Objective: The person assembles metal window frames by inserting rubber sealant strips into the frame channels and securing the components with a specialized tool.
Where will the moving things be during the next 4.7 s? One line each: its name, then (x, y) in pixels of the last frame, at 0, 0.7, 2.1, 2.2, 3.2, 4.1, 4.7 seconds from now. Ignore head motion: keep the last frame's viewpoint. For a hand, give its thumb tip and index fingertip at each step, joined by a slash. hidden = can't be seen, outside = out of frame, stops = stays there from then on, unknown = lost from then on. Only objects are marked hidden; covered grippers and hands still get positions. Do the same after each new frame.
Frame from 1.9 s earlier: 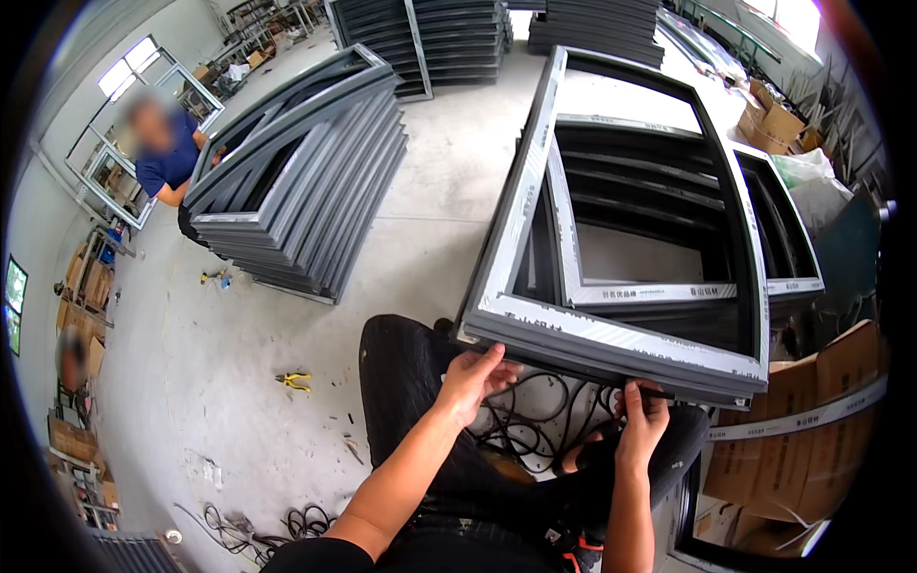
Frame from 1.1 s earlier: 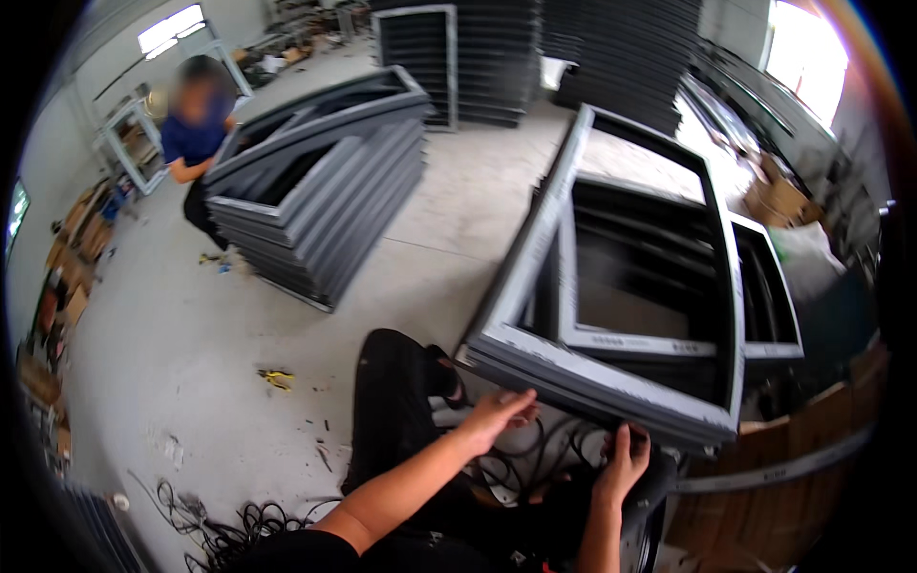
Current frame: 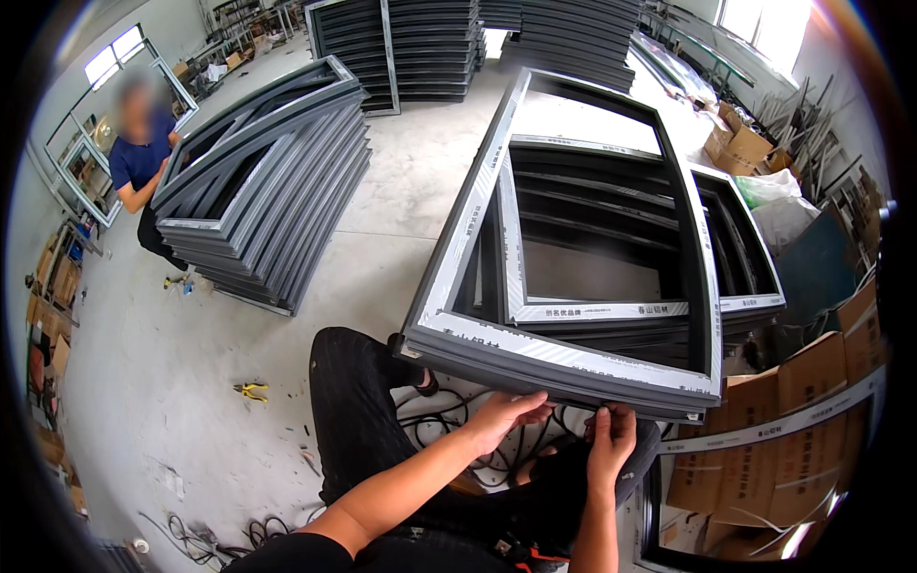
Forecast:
grey metal window frame: (580, 241) (582, 246) (599, 253) (594, 253) (584, 247) (566, 245) (558, 255)
left hand: (543, 394)/(547, 398) (582, 406)/(582, 419) (599, 404)/(601, 421) (596, 403)/(600, 421) (596, 406)/(597, 423) (438, 363)/(437, 375) (403, 339)/(413, 345)
right hand: (605, 411)/(607, 409) (627, 418)/(627, 418) (618, 419)/(621, 410) (617, 421)/(619, 410) (619, 424)/(621, 416) (600, 429)/(605, 408) (600, 430)/(604, 417)

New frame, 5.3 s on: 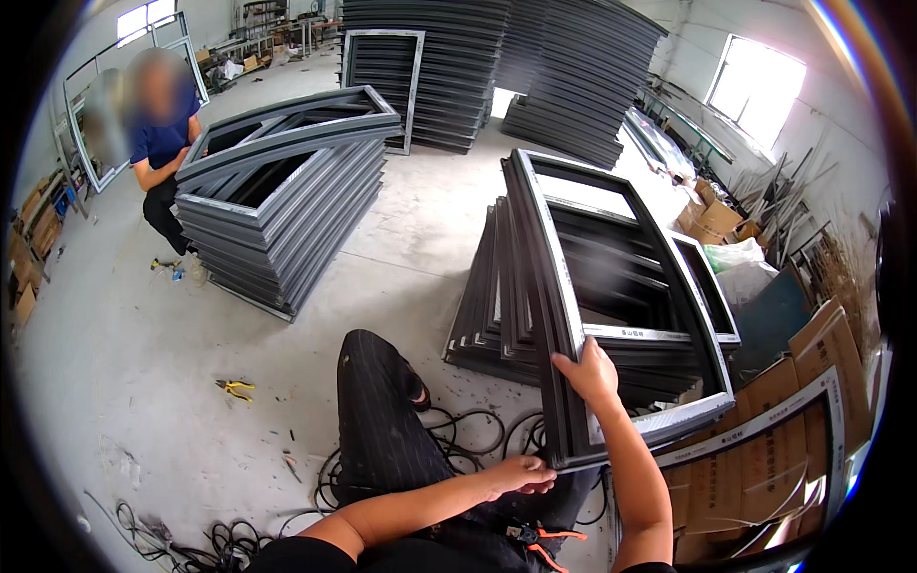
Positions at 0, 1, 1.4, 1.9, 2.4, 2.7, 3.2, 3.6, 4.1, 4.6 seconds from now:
grey metal window frame: (616, 301) (631, 392) (622, 380) (620, 430) (639, 456) (755, 498) (752, 517) (744, 553) outside (736, 550)
left hand: (547, 467)/(548, 473) (455, 311)/(498, 296) (453, 233)/(504, 195) (613, 383)/(651, 310) (724, 491)/(741, 429) unknown
right hand: (556, 360)/(587, 346) outside/(638, 561) outside outside outside outside unknown

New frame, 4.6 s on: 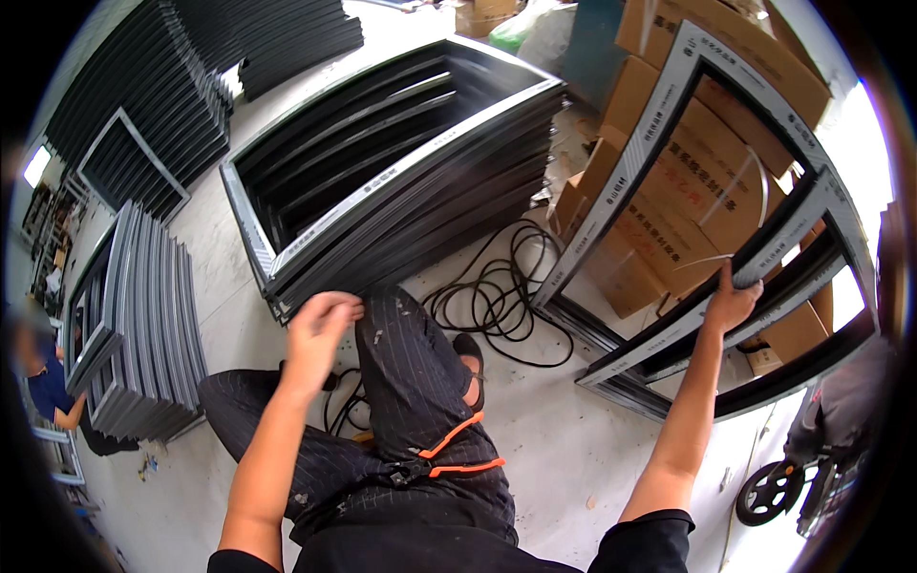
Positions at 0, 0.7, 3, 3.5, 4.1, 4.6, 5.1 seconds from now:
grey metal window frame: (745, 308) (728, 314) hidden hidden (740, 328) (746, 351) (750, 336)
left hand: (350, 309)/(360, 307) (278, 361)/(287, 362) (686, 153)/(642, 99) (696, 127)/(665, 97) (561, 255)/(551, 259) (517, 299)/(516, 306) (501, 316)/(497, 317)
right hand: (731, 262)/(759, 279) (727, 253)/(759, 254) unknown

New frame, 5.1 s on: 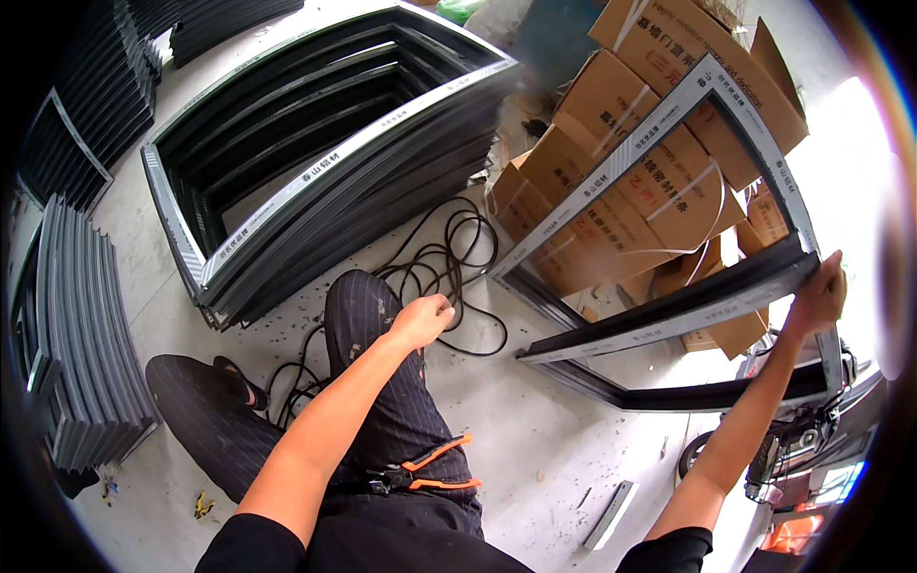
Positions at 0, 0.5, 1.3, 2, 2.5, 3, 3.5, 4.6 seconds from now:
grey metal window frame: (695, 332) (674, 320) (685, 338) (680, 322) (654, 328) stops
long black rubber seal strip: (447, 272) (447, 272) (447, 272) (447, 272) (447, 272) (447, 272) (318, 388) (135, 414)
left hand: (447, 310)/(441, 309) (440, 309)/(437, 306) (232, 323)/(241, 316) (215, 335)/(227, 334) (261, 370)/(258, 373) (257, 367)/(254, 373) (252, 367)/(250, 377) (104, 433)/(115, 434)
right hand: (828, 250)/(817, 262) (825, 231)/(819, 237) (842, 254)/(832, 264) (807, 217)/(810, 212) (424, 257)/(425, 249) (397, 377)/(398, 377) (365, 430)/(369, 427) (233, 461)/(202, 439)

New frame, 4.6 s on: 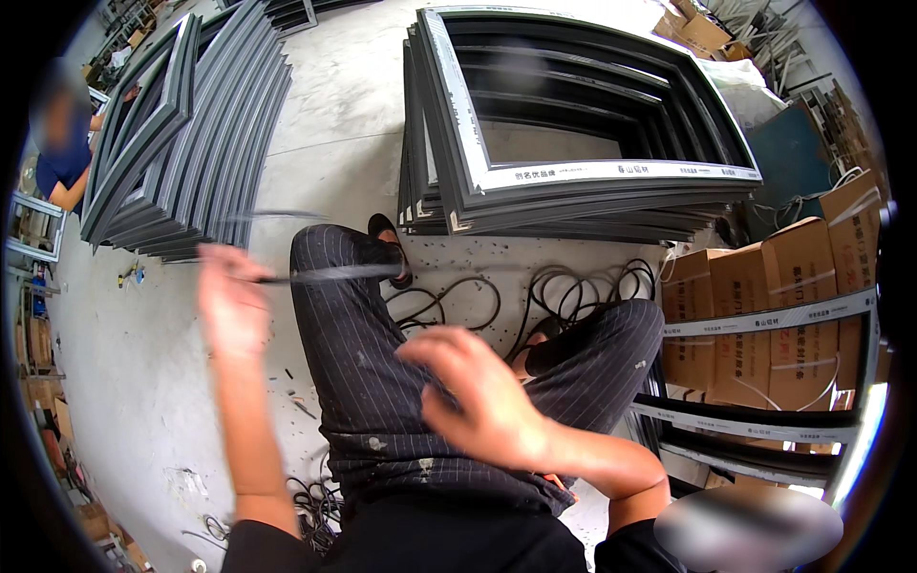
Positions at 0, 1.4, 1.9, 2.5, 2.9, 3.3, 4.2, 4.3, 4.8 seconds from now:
orange-handled cutting pliers: (556, 484) (543, 457) (531, 419) (503, 400) (494, 405) (550, 420) (551, 462) stops
long black rubber seal strip: (322, 274) (436, 147) (466, 332) (462, 344) (446, 361) (431, 350) (427, 299) (434, 287) (456, 262)
left hand: (203, 252)/(220, 262) (397, 67)/(447, 86) (475, 377)/(483, 386) (460, 389)/(459, 375) (450, 398)/(450, 382) (444, 378)/(442, 370) (400, 245)/(415, 253) (409, 237)/(421, 245) (446, 216)/(453, 223)
right hand: (437, 393)/(416, 353) (535, 471)/(542, 437) (527, 428)/(517, 387) (493, 434)/(499, 385) (489, 430)/(492, 389) (548, 439)/(553, 405) (469, 358)/(480, 335) (482, 353)/(490, 329) (492, 304)/(503, 284)

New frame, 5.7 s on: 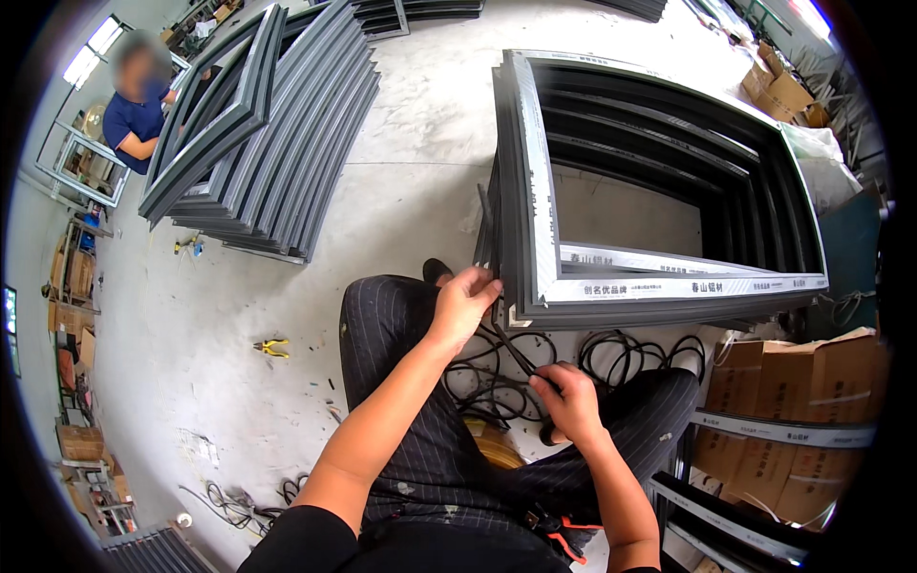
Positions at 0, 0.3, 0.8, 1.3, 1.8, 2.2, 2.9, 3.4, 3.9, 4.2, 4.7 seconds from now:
long black rubber seal strip: (509, 344) (512, 344) (508, 347) (509, 346) (510, 337) (512, 337) (510, 342) (538, 333) (540, 322) stops
left hand: (500, 285)/(499, 285) (508, 290)/(501, 282) (510, 293)/(505, 294) (508, 301)/(508, 310) (508, 252)/(505, 274) (507, 221)/(496, 239) (505, 273)/(496, 290) (512, 300)/(512, 313) (511, 309)/(502, 315) stops
right hand: (535, 382)/(541, 376) (532, 391)/(534, 388) (524, 395)/(527, 392) (524, 391)/(529, 388) (527, 388)/(530, 384) (529, 388)/(532, 386) (533, 389)/(537, 387) (576, 358)/(581, 347) (578, 328)/(583, 326) stops

